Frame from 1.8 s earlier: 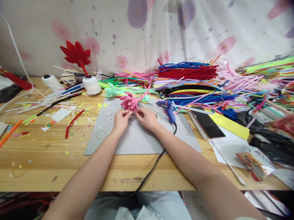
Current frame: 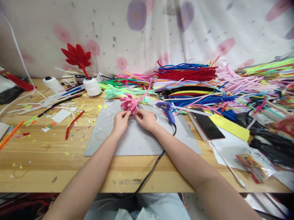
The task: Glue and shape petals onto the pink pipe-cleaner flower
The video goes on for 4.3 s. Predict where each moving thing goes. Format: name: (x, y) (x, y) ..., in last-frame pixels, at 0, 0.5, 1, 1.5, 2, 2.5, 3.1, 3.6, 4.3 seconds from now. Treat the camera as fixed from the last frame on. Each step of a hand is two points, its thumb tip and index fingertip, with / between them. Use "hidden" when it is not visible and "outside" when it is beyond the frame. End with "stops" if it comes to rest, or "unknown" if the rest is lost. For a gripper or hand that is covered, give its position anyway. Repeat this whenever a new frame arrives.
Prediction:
blue hot glue gun: (168, 109) (168, 109) (168, 109) (168, 109) (168, 109) (168, 109) (168, 109) (167, 109) (156, 107)
left hand: (130, 112)/(132, 113) (132, 114)/(133, 114) (131, 114)/(133, 114) (132, 115)/(132, 113) (108, 111)/(112, 113) (93, 102)/(94, 103) (113, 116)/(113, 115) (114, 114)/(114, 115) (124, 114)/(124, 114)
right hand: (136, 116)/(135, 115) (135, 116)/(134, 115) (135, 116)/(134, 116) (135, 117)/(134, 116) (139, 115)/(138, 116) (140, 116)/(142, 119) (167, 123)/(174, 129) (162, 117)/(169, 115) (153, 113)/(152, 117)

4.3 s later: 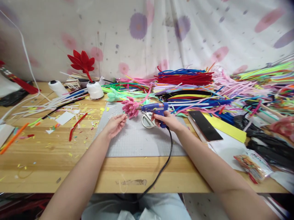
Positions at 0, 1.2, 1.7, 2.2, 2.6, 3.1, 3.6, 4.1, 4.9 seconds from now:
blue hot glue gun: (158, 109) (148, 114) (148, 114) (146, 115) (146, 115) (146, 115) (146, 115) (146, 115) (172, 99)
right hand: (154, 116)/(153, 119) (145, 119)/(145, 123) (145, 119)/(146, 123) (144, 119)/(149, 126) (144, 120)/(149, 126) (144, 120)/(149, 126) (144, 120)/(149, 126) (144, 120)/(149, 126) (170, 104)/(166, 109)

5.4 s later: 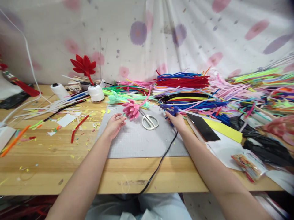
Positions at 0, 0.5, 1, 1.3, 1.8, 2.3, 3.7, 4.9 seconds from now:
left hand: (126, 117)/(121, 114) (127, 117)/(121, 115) (129, 115)/(123, 113) (130, 114)/(124, 112) (132, 114)/(126, 111) (134, 114)/(127, 111) (136, 114)/(128, 109) (133, 116)/(127, 110)
right hand: (165, 112)/(166, 115) (167, 124)/(173, 119) (135, 116)/(134, 114) (134, 116)/(133, 113) (135, 115)/(132, 112) (136, 115)/(133, 115) stops

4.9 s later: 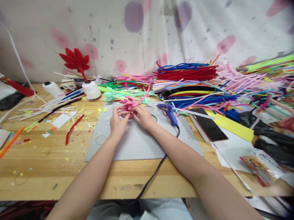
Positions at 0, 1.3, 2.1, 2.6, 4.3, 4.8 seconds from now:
blue hot glue gun: (169, 111) (169, 111) (169, 111) (168, 110) (144, 116) (142, 116)
left hand: (130, 115)/(124, 109) (122, 111)/(116, 107) (108, 114)/(108, 113) (120, 120)/(121, 118) stops
right hand: (135, 113)/(131, 113) (135, 114)/(131, 113) (168, 127)/(176, 130) (164, 119)/(171, 117) (139, 121)/(143, 122) (138, 121)/(139, 120)

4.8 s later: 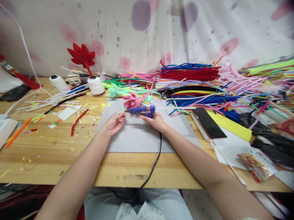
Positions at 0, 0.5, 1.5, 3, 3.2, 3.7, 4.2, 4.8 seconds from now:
blue hot glue gun: (145, 111) (144, 111) (144, 111) (169, 108) stops
left hand: (123, 113)/(123, 113) (123, 114)/(124, 113) (123, 113)/(123, 112) (122, 110)/(123, 110) (124, 111)/(124, 111) (128, 110)/(127, 111) (134, 108)/(133, 109) (138, 109)/(138, 110)
right hand: (141, 116)/(142, 116) (140, 116)/(141, 115) (140, 116)/(142, 117) (165, 113)/(170, 112) (166, 122)/(174, 120) (135, 112)/(133, 108) (139, 112)/(138, 106) (142, 111)/(141, 111)

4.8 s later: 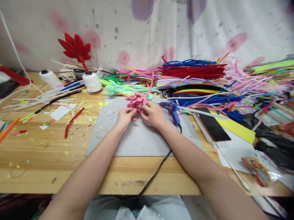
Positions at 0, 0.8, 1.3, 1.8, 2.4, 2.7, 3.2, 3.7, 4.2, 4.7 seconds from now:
left hand: (138, 109)/(138, 110) (139, 109)/(138, 109) (139, 109)/(138, 110) (139, 109)/(138, 110) (140, 109)/(139, 111) (140, 109)/(139, 111) (138, 111)/(139, 111) (132, 110)/(134, 112) (113, 100)/(114, 106) (104, 102)/(105, 99)
right hand: (142, 111)/(141, 111) (140, 112)/(139, 112) (140, 112)/(139, 112) (140, 111)/(139, 112) (140, 112)/(140, 112) (140, 112)/(139, 112) (140, 112)/(140, 112) (141, 112)/(140, 111) (147, 115)/(151, 120) (163, 130)/(169, 132)

